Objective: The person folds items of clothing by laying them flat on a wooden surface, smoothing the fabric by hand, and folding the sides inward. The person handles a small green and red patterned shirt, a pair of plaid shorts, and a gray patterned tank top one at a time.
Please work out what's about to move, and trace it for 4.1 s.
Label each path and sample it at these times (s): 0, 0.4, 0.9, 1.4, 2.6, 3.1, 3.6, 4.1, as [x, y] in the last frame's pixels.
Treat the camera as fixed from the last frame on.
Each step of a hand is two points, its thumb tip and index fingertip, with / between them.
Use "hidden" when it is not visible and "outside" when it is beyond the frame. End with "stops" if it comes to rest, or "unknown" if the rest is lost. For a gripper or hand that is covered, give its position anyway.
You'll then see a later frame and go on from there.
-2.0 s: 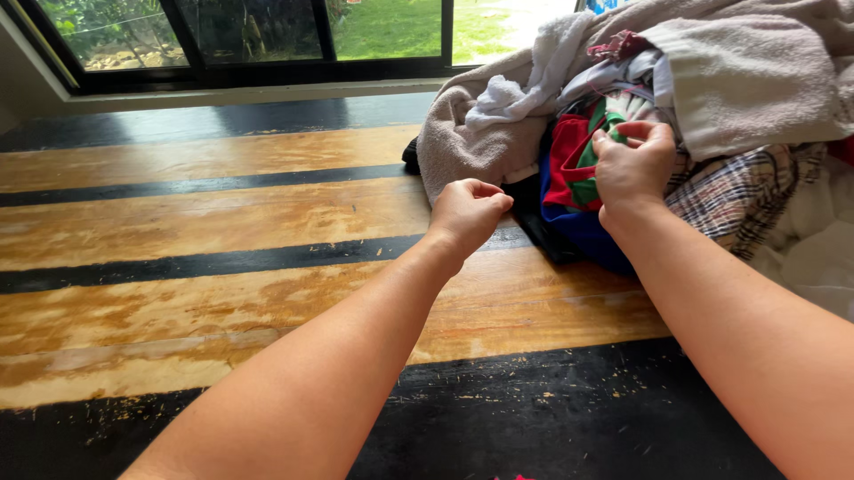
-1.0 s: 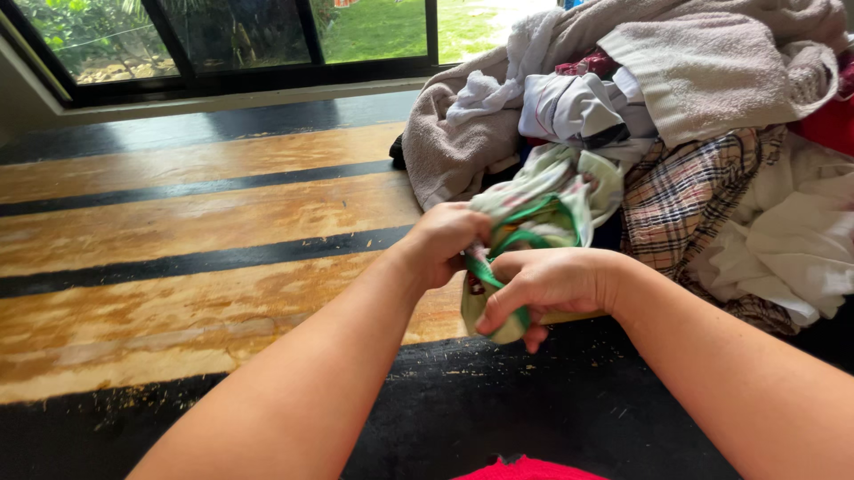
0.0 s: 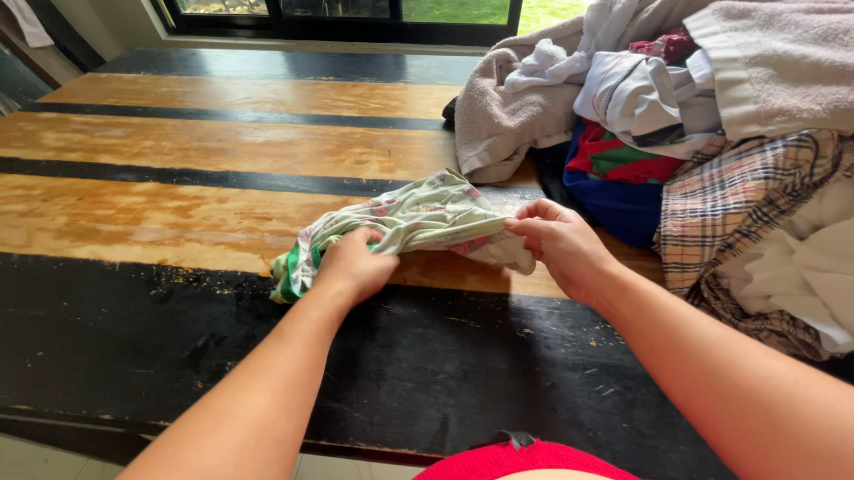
green car-print sleeveless shirt: [407, 227] [418, 261] [432, 208] [427, 286] [427, 176] [414, 205] [437, 253] [458, 298]
left hand: [391, 257]/[381, 239] [422, 230]/[432, 239] [375, 63]/[443, 65] [437, 267]/[396, 289] [373, 135]/[397, 155] [335, 136]/[358, 140] [381, 240]/[348, 239] [366, 170]/[373, 185]
right hand: [512, 224]/[518, 223] [441, 274]/[437, 272] [437, 261]/[426, 252] [451, 322]/[454, 327] [510, 80]/[467, 72] [495, 178]/[469, 148] [503, 214]/[505, 207] [473, 234]/[491, 252]

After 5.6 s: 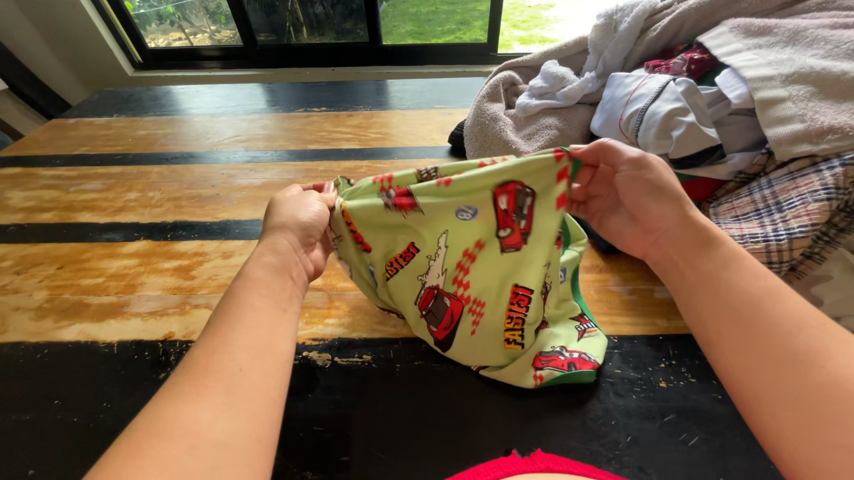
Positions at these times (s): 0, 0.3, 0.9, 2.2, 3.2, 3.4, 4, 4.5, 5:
green car-print sleeveless shirt: [474, 264] [490, 274] [450, 282] [477, 348] [433, 254] [436, 265] [427, 240] [429, 286] [405, 95]
left hand: [334, 186]/[337, 185] [377, 190]/[378, 191] [328, 316]/[369, 294] [362, 255]/[331, 246] [296, 262]/[308, 268] [353, 306]/[332, 321] [310, 206]/[312, 183] [334, 286]/[328, 284] [258, 81]/[251, 83]
right hand: [586, 153]/[572, 160] [572, 190]/[546, 150] [573, 293]/[542, 293] [540, 255]/[552, 223] [540, 290]/[536, 275] [530, 303]/[527, 287] [518, 280]/[498, 253] [543, 274]/[533, 273] [494, 147]/[502, 132]

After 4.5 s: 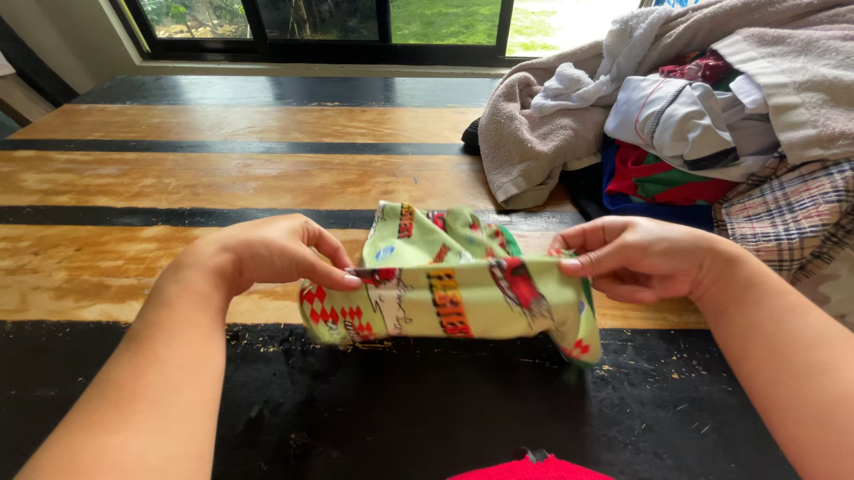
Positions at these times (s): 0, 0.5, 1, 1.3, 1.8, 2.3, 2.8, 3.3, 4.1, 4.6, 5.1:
green car-print sleeveless shirt: [451, 283] [438, 94] [397, 284] [393, 321] [401, 319] [405, 335] [415, 327] [426, 319] [441, 311] [473, 298] [474, 309]
left hand: [360, 280]/[352, 279] [297, 75]/[291, 76] [298, 348]/[276, 347] [384, 279]/[344, 290] [475, 343]/[408, 273] [475, 317]/[413, 257] [424, 252]/[382, 224] [400, 242]/[353, 219] [441, 256]/[423, 226] [454, 266]/[427, 235] [416, 375]/[386, 315]
right hand: [566, 272]/[556, 271] [522, 146]/[531, 132] [472, 360]/[478, 353] [532, 270]/[543, 257] [565, 300]/[574, 294] [532, 256]/[545, 247] [467, 268]/[468, 251] [450, 222]/[450, 215] [474, 267]/[480, 232] [519, 272]/[528, 237] [564, 309]/[572, 261]

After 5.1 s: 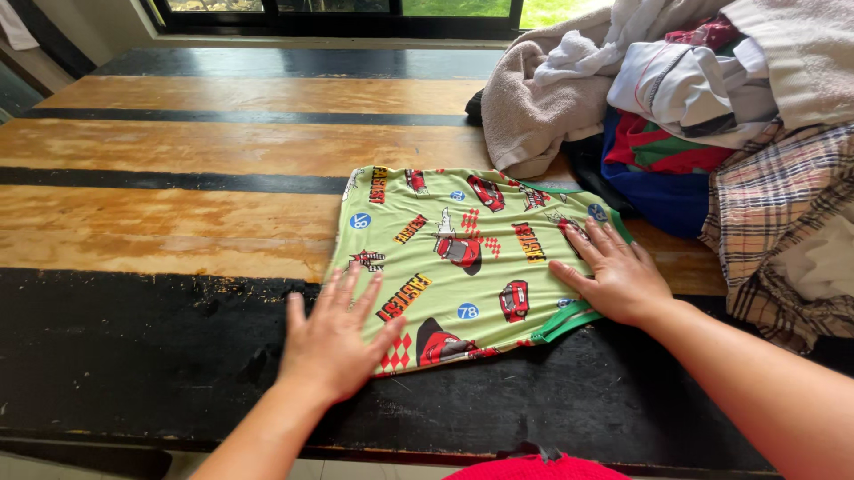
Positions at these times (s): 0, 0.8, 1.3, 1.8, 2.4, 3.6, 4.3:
green car-print sleeveless shirt: [464, 264] [468, 261] [468, 264] [468, 262] [466, 266] [440, 294] [441, 297]
left hand: [404, 320]/[379, 266] [509, 269]/[489, 231] [534, 223]/[510, 179] [532, 220]/[504, 179] [526, 283]/[490, 235] [413, 213]/[400, 208] [414, 212]/[404, 202]
right hand: [555, 268]/[567, 223] [500, 341]/[503, 280] [491, 350]/[495, 283] [523, 305]/[524, 271] [640, 217]/[625, 218] [522, 348]/[524, 321] [517, 278]/[515, 287]

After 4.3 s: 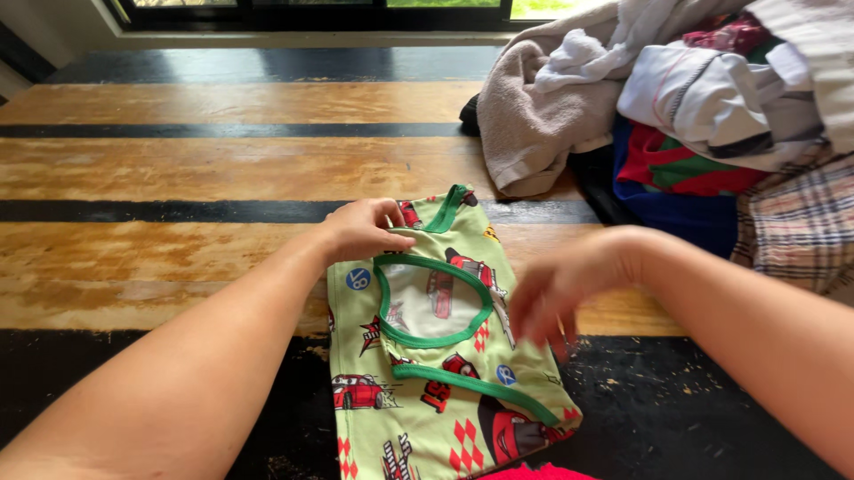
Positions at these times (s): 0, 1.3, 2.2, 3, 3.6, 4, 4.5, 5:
green car-print sleeveless shirt: [440, 340] [432, 335] [456, 361] [456, 390] [453, 399] [447, 398] [494, 383] [509, 396]
left hand: [407, 246]/[395, 234] [412, 252]/[409, 246] [457, 317]/[439, 304] [426, 348]/[392, 338] [431, 336]/[423, 308] [397, 332]/[374, 302] [419, 436]/[438, 391] [418, 338]/[421, 324]
right hand: [529, 333]/[526, 339] [457, 272]/[456, 243] [491, 307]/[488, 266] [530, 378]/[529, 313] [583, 438]/[513, 386] [560, 452]/[518, 434] [579, 320]/[547, 309] [569, 328]/[549, 301]

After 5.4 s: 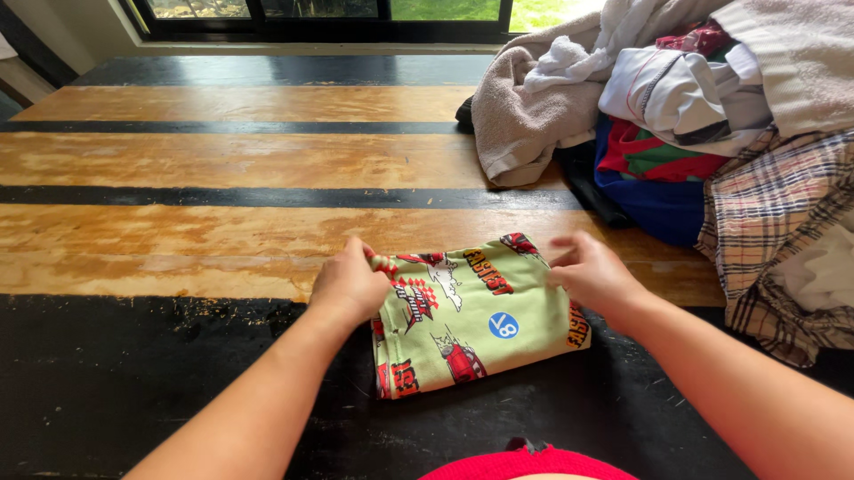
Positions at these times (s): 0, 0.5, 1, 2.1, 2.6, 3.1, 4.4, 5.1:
green car-print sleeveless shirt: [475, 315] [461, 311] [430, 311] [225, 161] [228, 148] [234, 154] stops
beige plaid shorts: [769, 229] [769, 229] [769, 229] [769, 229] [769, 229] [769, 229] [769, 229] [570, 260]
left hand: [389, 274]/[384, 265] [483, 308]/[477, 265] [446, 303]/[390, 268] [269, 193]/[256, 161] [273, 178]/[262, 151] [363, 217]/[347, 178] [549, 207]/[550, 216] [503, 219]/[522, 220]
right hand: [547, 286]/[538, 257] [487, 307]/[482, 263] [502, 289]/[524, 227] [342, 252]/[353, 231] [351, 245]/[361, 226] [516, 220]/[524, 205] [685, 211]/[732, 169] [523, 281]/[510, 277]

